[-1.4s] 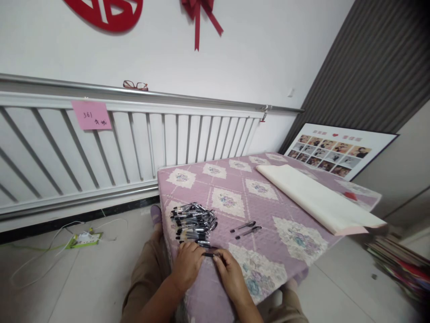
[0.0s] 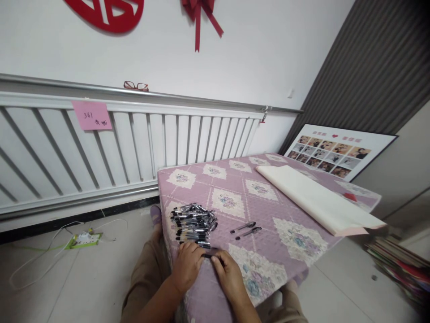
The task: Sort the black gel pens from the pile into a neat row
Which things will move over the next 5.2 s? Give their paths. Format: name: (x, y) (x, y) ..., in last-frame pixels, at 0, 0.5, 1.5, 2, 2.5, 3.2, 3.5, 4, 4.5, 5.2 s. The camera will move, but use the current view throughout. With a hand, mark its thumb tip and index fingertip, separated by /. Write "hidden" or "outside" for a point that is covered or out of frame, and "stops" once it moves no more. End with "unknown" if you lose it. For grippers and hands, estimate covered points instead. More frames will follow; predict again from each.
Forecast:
right hand: (214, 256)/(211, 260) (213, 258)/(211, 257) (221, 252)/(218, 250) (208, 243)/(204, 244) (208, 246)/(203, 245) (223, 254)/(227, 245) (224, 254)/(225, 248) (215, 258)/(213, 256) (214, 262)/(209, 257) (216, 262)/(212, 258)

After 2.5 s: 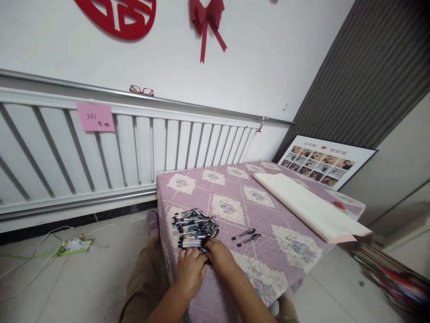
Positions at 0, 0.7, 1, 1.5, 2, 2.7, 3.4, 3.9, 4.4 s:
black gel pen: (198, 260) (203, 262) (203, 261) (207, 263) (209, 267) (209, 267) (221, 267) (257, 252) (251, 245)
left hand: (206, 264)/(208, 261) (205, 263)/(207, 262) (205, 263)/(208, 261) (204, 264)/(208, 262) (207, 268)/(213, 265) (206, 266)/(209, 266) (205, 274)/(208, 256) (203, 274)/(205, 256) (206, 272)/(206, 259)
right hand: (210, 253)/(205, 252) (226, 261)/(229, 252) (227, 262)/(228, 256) (219, 265)/(216, 263) (218, 270)/(213, 265) (220, 270)/(216, 266) (228, 264)/(227, 264) (270, 247)/(270, 252) (263, 237)/(261, 236)

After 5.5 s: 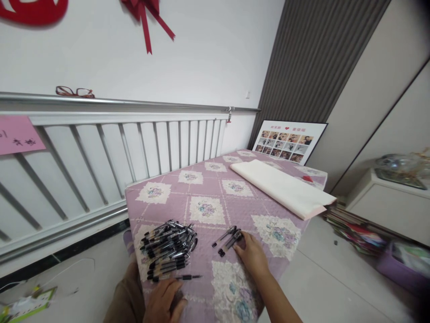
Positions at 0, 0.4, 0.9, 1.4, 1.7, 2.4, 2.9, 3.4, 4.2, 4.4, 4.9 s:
black gel pen: (177, 278) (177, 278) (178, 277) (177, 284) (175, 286) (177, 286) (176, 291) (176, 290) (177, 289) (175, 287) (174, 287)
left hand: (182, 300)/(180, 284) (181, 298)/(181, 283) (176, 290)/(179, 277) (176, 290)/(183, 279) (178, 290)/(184, 282) (178, 290)/(184, 282) (179, 291)/(183, 288) (179, 291)/(184, 289) (178, 291)/(183, 288) (176, 289)/(181, 288) (174, 288)/(179, 288)
right hand: (237, 244)/(239, 232) (235, 243)/(237, 231) (238, 247)/(239, 241) (211, 264)/(208, 262) (191, 259)/(186, 256) (199, 255)/(195, 252) (193, 261)/(192, 263) (193, 264)/(189, 266) (204, 266)/(201, 264) (207, 271)/(203, 267) (205, 279)/(201, 276)

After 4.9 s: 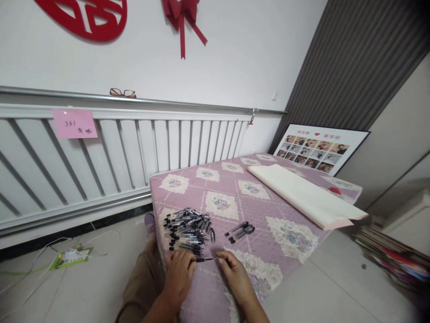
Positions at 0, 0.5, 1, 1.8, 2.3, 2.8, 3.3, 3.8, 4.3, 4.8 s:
right hand: (219, 258)/(215, 256) (214, 263)/(209, 263) (215, 262)/(214, 259) (214, 262)/(213, 261) (213, 261)/(211, 266) (212, 262)/(211, 259) (213, 260)/(212, 269) (212, 261)/(210, 261) (212, 260)/(212, 270) (211, 261)/(211, 263)

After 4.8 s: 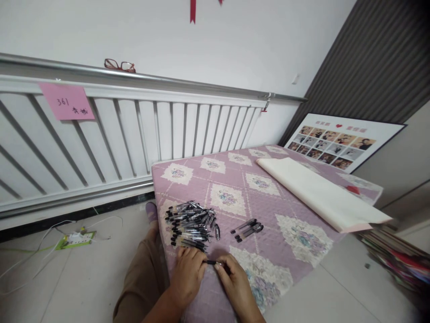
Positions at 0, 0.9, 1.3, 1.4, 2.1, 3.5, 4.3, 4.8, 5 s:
black gel pen: (201, 261) (198, 258) (198, 256) (198, 256) (197, 258) (200, 259) (206, 265) (214, 263) (222, 261)
clear and black pen cap: (218, 232) (218, 232) (219, 230) (219, 230) (219, 233) (228, 258) (220, 266) (226, 263) (239, 257)
left hand: (203, 262)/(207, 263) (200, 258)/(204, 258) (200, 257)/(204, 258) (200, 257)/(204, 258) (200, 258)/(204, 259) (200, 259)/(206, 257) (201, 262)/(207, 263) (204, 267)/(210, 257) (201, 264)/(205, 251)
right hand: (216, 263)/(216, 264) (222, 242)/(218, 240) (217, 231)/(218, 226) (217, 231)/(218, 226) (221, 236)/(222, 231) (224, 258)/(224, 248) (215, 266)/(213, 264) (220, 262)/(219, 255) (235, 256)/(234, 248)

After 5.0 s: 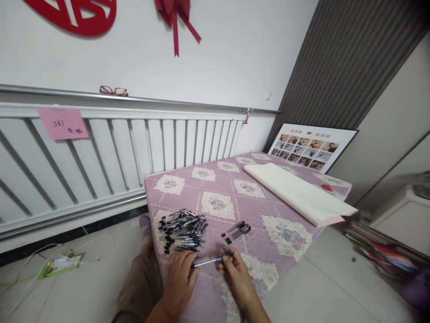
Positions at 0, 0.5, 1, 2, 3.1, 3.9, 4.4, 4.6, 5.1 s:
black gel pen: (212, 260) (247, 243) (243, 238) stops
black gel pen: hidden (183, 251) (183, 251) (181, 256) (182, 262) (186, 267) stops
clear and black pen cap: (226, 255) (260, 239) (254, 230) (249, 233) stops
small silver pen tip: hidden (211, 258) (211, 258) (212, 259) (208, 265) (204, 268) stops
left hand: (193, 267)/(197, 255) (194, 266)/(198, 259) (193, 265)/(197, 259) (190, 262)/(197, 256) (192, 262)/(198, 262) (195, 267)/(201, 264) (194, 268)/(202, 260) stops
right hand: (224, 254)/(223, 248) (255, 237)/(259, 230) (250, 229)/(252, 225) (213, 257)/(212, 255) (209, 266)/(205, 266) (204, 268)/(202, 269) stops

